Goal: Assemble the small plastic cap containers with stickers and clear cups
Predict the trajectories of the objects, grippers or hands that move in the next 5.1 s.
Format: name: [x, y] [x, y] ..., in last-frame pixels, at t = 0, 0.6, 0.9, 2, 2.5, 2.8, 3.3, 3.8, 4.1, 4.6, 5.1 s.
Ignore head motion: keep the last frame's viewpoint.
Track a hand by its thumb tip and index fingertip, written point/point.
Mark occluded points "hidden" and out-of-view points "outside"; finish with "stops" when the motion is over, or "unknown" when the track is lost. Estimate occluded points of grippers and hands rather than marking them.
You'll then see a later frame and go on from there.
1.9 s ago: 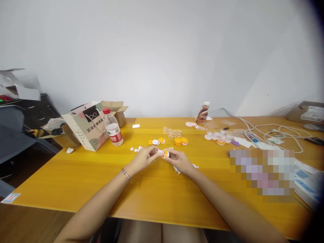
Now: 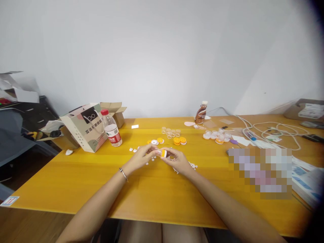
assembled orange cap container with clear cup: [162, 153] [162, 153] [162, 155] [175, 141] [209, 138] [209, 138] hidden hidden hidden hidden hidden
small white disc: hidden hidden hidden hidden hidden hidden [139, 152] [160, 165] [161, 168] stops
white round cap base: hidden hidden hidden [156, 152] [156, 152] [156, 152] [156, 152] [156, 152] [157, 152] [161, 161] [161, 166]
left hand: [158, 153]/[160, 148] [157, 150]/[158, 148] [158, 152]/[159, 149] [154, 148]/[158, 146] [149, 146]/[151, 144] [147, 145]/[150, 144] [140, 151]/[140, 150] [159, 163]/[158, 163] [161, 159]/[160, 157] [161, 164]/[161, 157] [154, 156]/[155, 153]
right hand: [163, 158]/[160, 152] [162, 158]/[160, 153] [162, 158]/[161, 159] [174, 146]/[174, 140] [204, 140]/[209, 138] [206, 141]/[212, 139] [209, 138]/[212, 141] [201, 138]/[204, 142] [199, 138]/[203, 142] [198, 139]/[201, 143] [196, 139]/[200, 142]

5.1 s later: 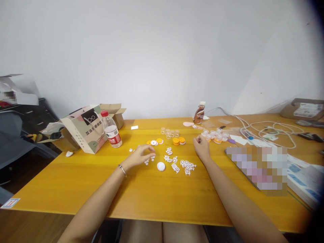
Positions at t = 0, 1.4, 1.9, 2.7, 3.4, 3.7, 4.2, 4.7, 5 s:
white round cap base: [161, 166] [177, 145] [182, 146] stops
white round cap base: [153, 142] [153, 143] [157, 145] [160, 166] stops
left hand: [153, 156]/[154, 153] [152, 147]/[153, 143] [158, 149]/[157, 142] [137, 156]/[138, 158] [140, 160]/[142, 161] [145, 158]/[146, 160] [159, 162]/[161, 163] [160, 164]/[161, 166] [160, 168]/[164, 168]
right hand: [195, 138]/[198, 142] [177, 148]/[176, 144] [181, 148]/[182, 146] [178, 145]/[179, 144] [165, 166]/[165, 162] [163, 170]/[161, 163] stops

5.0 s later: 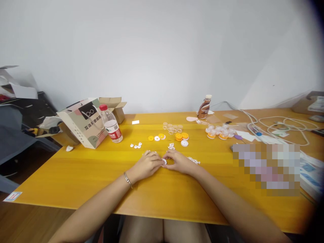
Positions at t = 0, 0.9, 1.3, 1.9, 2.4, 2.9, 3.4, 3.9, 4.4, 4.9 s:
white round cap base: [164, 162] [163, 163] [163, 163] [163, 161] [161, 151] [164, 148] stops
left hand: [162, 165]/[166, 164] [162, 161]/[163, 161] [163, 163]/[163, 163] [163, 163]/[161, 163] [156, 150]/[158, 148] [156, 153]/[157, 154] [160, 151]/[160, 153] [160, 151]/[161, 150] [156, 156]/[156, 156] [155, 155]/[154, 157]
right hand: [165, 165]/[163, 161] [165, 165]/[164, 162] [165, 166]/[163, 162] [164, 165]/[163, 162] [163, 154]/[164, 148] [165, 151]/[167, 146] [165, 152]/[167, 146] [164, 152]/[166, 147] [166, 150]/[168, 145] [166, 152]/[166, 146]

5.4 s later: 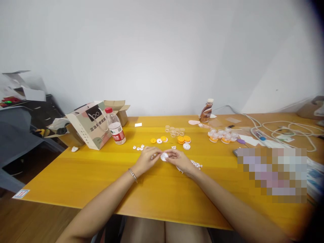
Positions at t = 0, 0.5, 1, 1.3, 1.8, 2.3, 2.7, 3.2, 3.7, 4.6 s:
left hand: [161, 155]/[163, 155] [160, 157]/[163, 157] [160, 160]/[163, 158] [157, 160]/[164, 157] [155, 159]/[166, 154] [160, 161]/[165, 157] [163, 158]/[163, 159] [164, 159]/[164, 159] [163, 164]/[166, 162] [163, 158]/[159, 157]

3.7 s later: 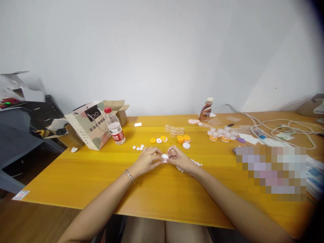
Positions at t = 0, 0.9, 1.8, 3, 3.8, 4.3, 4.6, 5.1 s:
white round cap base: [165, 158] [162, 160] [171, 144] [168, 149] [167, 151] [166, 154] [164, 156] [163, 157]
orange round cap: [180, 138] [180, 138] [181, 137] [161, 147] [164, 150] [163, 153] stops
left hand: [163, 163]/[165, 161] [162, 158]/[159, 156] [181, 142]/[183, 137] [162, 151]/[162, 140] [166, 155]/[164, 146] [164, 157]/[165, 150] [163, 160]/[164, 151] [163, 160]/[164, 152]
right hand: [166, 160]/[169, 154] [163, 161]/[164, 157] [172, 148]/[172, 140] [167, 153]/[169, 146] [166, 155]/[167, 148] [165, 158]/[162, 150] stops

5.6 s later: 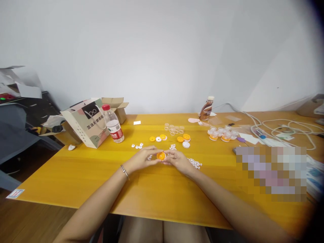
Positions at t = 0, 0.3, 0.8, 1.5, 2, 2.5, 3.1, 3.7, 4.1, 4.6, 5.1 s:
white round cap base: [161, 157] [161, 158] [162, 157] [162, 156] [165, 171] stops
orange round cap: [161, 156] [161, 157] [161, 155] [162, 154] [165, 169] stops
left hand: [160, 161]/[165, 153] [159, 162]/[166, 153] [160, 160]/[164, 151] [161, 159]/[164, 150] [164, 174]/[170, 167] [152, 152]/[156, 152] [157, 154]/[161, 151] [167, 161]/[173, 159] [165, 156]/[165, 156] [164, 153]/[163, 154] [166, 158]/[170, 153]
right hand: [164, 158]/[162, 154] [165, 158]/[164, 152] [165, 156]/[162, 154] [166, 154]/[163, 153] [185, 137]/[185, 141] [176, 147]/[177, 148] [176, 150]/[177, 151] [174, 160]/[176, 159] [170, 153]/[172, 152] [169, 155]/[166, 155] [169, 155]/[167, 156]

